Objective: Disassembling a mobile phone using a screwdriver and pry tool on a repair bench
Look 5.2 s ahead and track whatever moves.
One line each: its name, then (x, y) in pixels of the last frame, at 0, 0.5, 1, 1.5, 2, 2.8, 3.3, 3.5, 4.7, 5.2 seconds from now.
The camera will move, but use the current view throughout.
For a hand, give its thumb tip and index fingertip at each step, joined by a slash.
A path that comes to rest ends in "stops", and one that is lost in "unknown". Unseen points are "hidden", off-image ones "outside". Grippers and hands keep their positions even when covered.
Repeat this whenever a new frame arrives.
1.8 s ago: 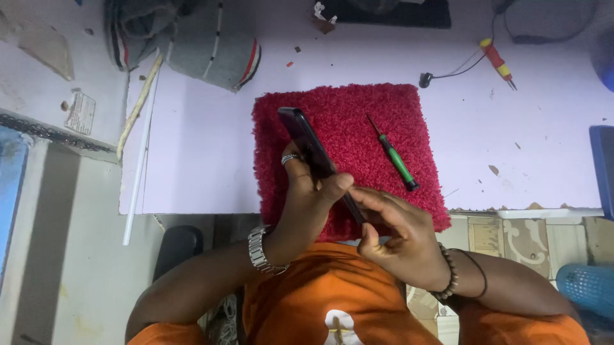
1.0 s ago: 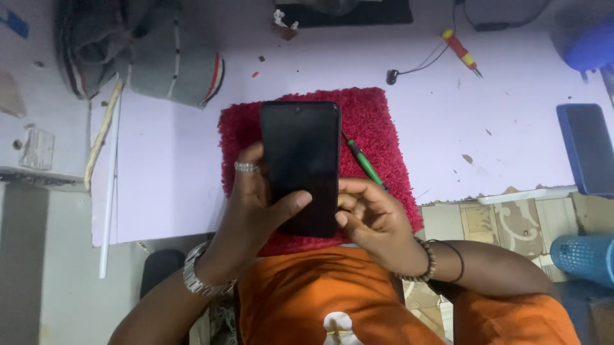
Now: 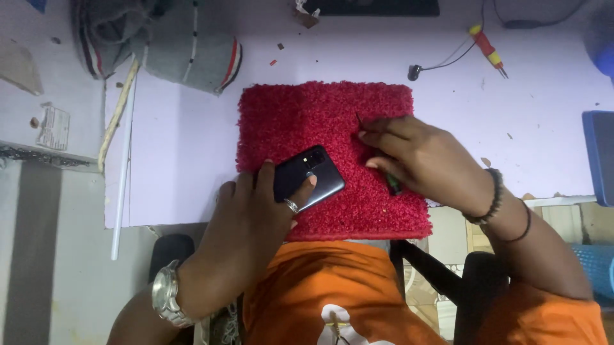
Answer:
black smartphone: (293, 184) (316, 203) (328, 167) (286, 153) (257, 171) (291, 172) (314, 154) (314, 158) (352, 185) (355, 188)
left hand: (291, 215)/(313, 179) (284, 221)/(308, 191) (340, 217)/(295, 140) (305, 171)/(294, 143) (308, 196)/(284, 157) (294, 191)/(295, 152) (343, 218)/(294, 143) (352, 220)/(307, 149) (364, 241)/(341, 162) (356, 242)/(331, 160)
right hand: (370, 163)/(359, 136) (358, 193)/(343, 189) (363, 194)/(383, 139) (325, 231)/(320, 189) (317, 246)/(303, 221) (333, 227)/(317, 196) (348, 205)/(328, 164) (351, 200)/(330, 170) (390, 174)/(379, 144) (412, 179)/(390, 161)

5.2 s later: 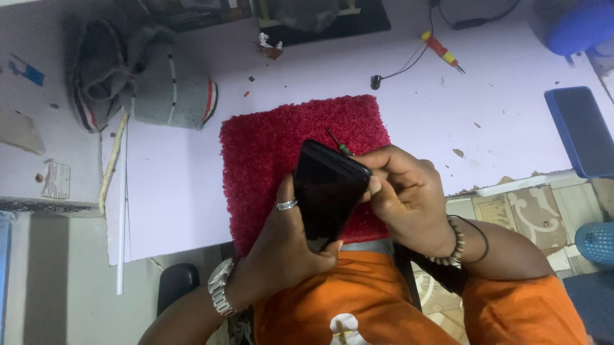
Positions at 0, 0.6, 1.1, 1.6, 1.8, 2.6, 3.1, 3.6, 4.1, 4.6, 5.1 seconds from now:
black smartphone: (328, 194) (268, 203) (113, 175) (250, 189) (292, 159) (301, 189) (283, 161) (268, 186) (266, 190) (264, 192) (268, 198)
red shaggy mat: (310, 174) (310, 174) (310, 194) (297, 197) (291, 186) (296, 185) stops
green-handled screwdriver: (345, 150) (345, 150) (350, 178) (341, 180) (347, 177) (341, 177) stops
left hand: (340, 243)/(307, 172) (224, 218)/(250, 172) (176, 201)/(97, 170) (255, 229)/(217, 154) (293, 217)/(275, 139) (270, 199)/(292, 178) (264, 187)/(220, 149) (268, 175)/(236, 138) (266, 180)/(235, 142) (268, 181)/(233, 144) (335, 223)/(326, 210)
right hand: (371, 177)/(354, 165) (331, 259)/(311, 195) (368, 253)/(353, 203) (360, 224)/(350, 207) (357, 258)/(343, 197) (357, 211)/(329, 140) (315, 212)/(315, 153) (313, 238)/(291, 204) (317, 239)/(289, 208) (306, 250)/(281, 219) (335, 227)/(311, 187)

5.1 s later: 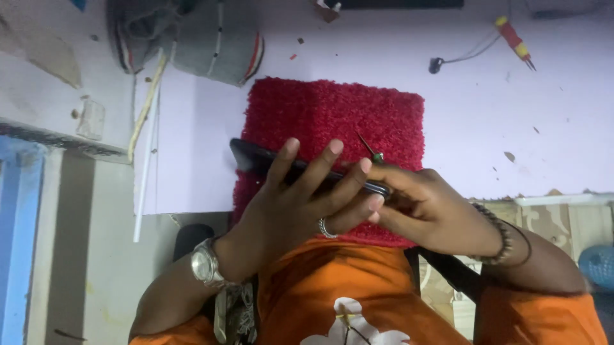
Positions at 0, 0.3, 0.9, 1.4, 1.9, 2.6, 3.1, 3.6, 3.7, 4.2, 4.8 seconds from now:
black smartphone: (307, 172) (323, 172) (321, 158) (330, 174) (323, 170) (311, 159) (307, 167) stops
blue smartphone: outside outside outside outside outside (495, 150) (343, 151) (262, 138) (270, 131) (284, 107) (315, 85)
blue phone case: outside outside outside outside outside (493, 150) (343, 151) (270, 138) (280, 129) (317, 109) (344, 87)
left hand: (372, 210)/(375, 196) (310, 181)/(320, 124) (348, 172)/(335, 131) (340, 187)/(351, 140) (328, 200)/(345, 133) (336, 195)/(327, 136) (306, 137)/(340, 110) (276, 123)/(269, 127) (286, 126)/(277, 119) (339, 124)/(258, 88) (358, 78)/(303, 67)
right hand: (375, 215)/(359, 168) (386, 179)/(360, 173) (383, 165)/(375, 146) (388, 173)/(368, 163) (380, 183)/(360, 160) unknown

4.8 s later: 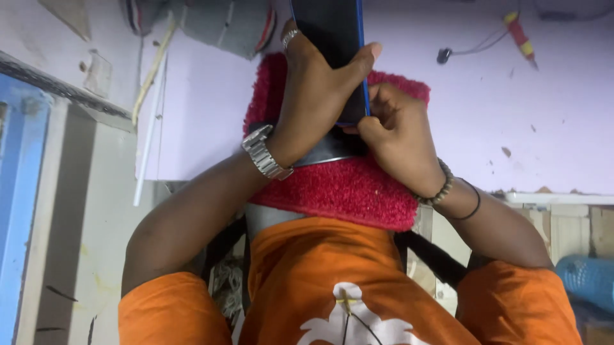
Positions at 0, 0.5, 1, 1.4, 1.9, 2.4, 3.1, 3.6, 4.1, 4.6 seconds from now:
black smartphone: (317, 149) (317, 149) (317, 149) (317, 149) (317, 149) (317, 149) (317, 149) (317, 149) (317, 149) (319, 130)
blue smartphone: (334, 43) (344, 27) (337, 3) (332, 10) (324, 23) (334, 29) (326, 33) (301, 34) (283, 24) (267, 36)
blue phone case: (363, 48) (365, 36) (352, 16) (355, 22) (350, 37) (355, 23) (372, 21) (311, 36) (302, 30) (276, 52)
metal SIM ejector pin: hidden hidden hidden hidden hidden hidden hidden (358, 24) (364, 80) (372, 148)
left hand: (374, 46)/(320, 31) (381, 33)/(367, 31) outside (347, 0)/(331, 4) (343, 8)/(330, 11) (342, 27)/(335, 12) (338, 4)/(341, 11) outside (307, 45)/(290, 28) (327, 160)/(308, 118)
right hand: (365, 118)/(353, 109) (361, 85)/(350, 70) (357, 78)/(361, 70) (363, 78)/(352, 72) (358, 80)/(357, 91) (375, 45)/(366, 11) (406, 13)/(405, 2) (379, 25)/(375, 22) (362, 22)/(361, 23) (386, 159)/(375, 155)

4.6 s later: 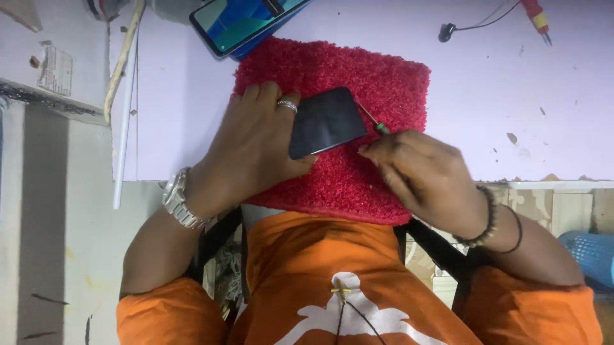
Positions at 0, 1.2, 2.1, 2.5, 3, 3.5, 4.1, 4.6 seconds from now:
black smartphone: (307, 127) (337, 169) (293, 104) (295, 103) (298, 105) (298, 102) (294, 99) (302, 97)
metal SIM ejector pin: (363, 149) (397, 70) (319, 165) (313, 164) (314, 162) (314, 159) (415, 105) (465, 78)
left hand: (317, 159)/(295, 114) (355, 141)/(330, 158) (295, 95)/(298, 89) (295, 95)/(303, 90) (301, 100)/(294, 85) (303, 97)/(293, 84) (302, 98)/(290, 80) (303, 87)/(293, 75)
right hand: (378, 162)/(366, 157) (412, 71)/(399, 86) (331, 170)/(330, 162) (322, 168)/(322, 163) (323, 166)/(323, 161) (320, 165)/(324, 166) (434, 95)/(403, 107) (473, 69)/(492, 71)

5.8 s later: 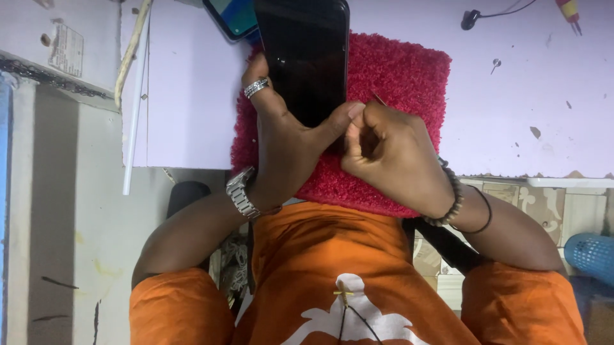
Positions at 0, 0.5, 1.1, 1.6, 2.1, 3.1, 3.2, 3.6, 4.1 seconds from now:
black smartphone: (303, 62) (299, 63) (292, 69) (344, 66) (327, 125) (330, 125) (332, 128) (372, 49) (291, 86)
left hand: (353, 107)/(271, 53) (341, 86)/(264, 36) (306, 61)/(288, 56) (352, 150)/(372, 78) (364, 135)/(343, 77) (367, 142)/(358, 104) (366, 136)/(360, 106) (318, 105)/(229, 21) (309, 72)/(290, 71)
right hand: (349, 134)/(359, 141) (378, 140)/(379, 139) (351, 126)/(357, 86) (380, 131)/(381, 83) (371, 176)/(364, 120) (383, 155)/(368, 115) (388, 146)/(370, 120) (452, 76)/(447, 52) (337, 162)/(328, 132)

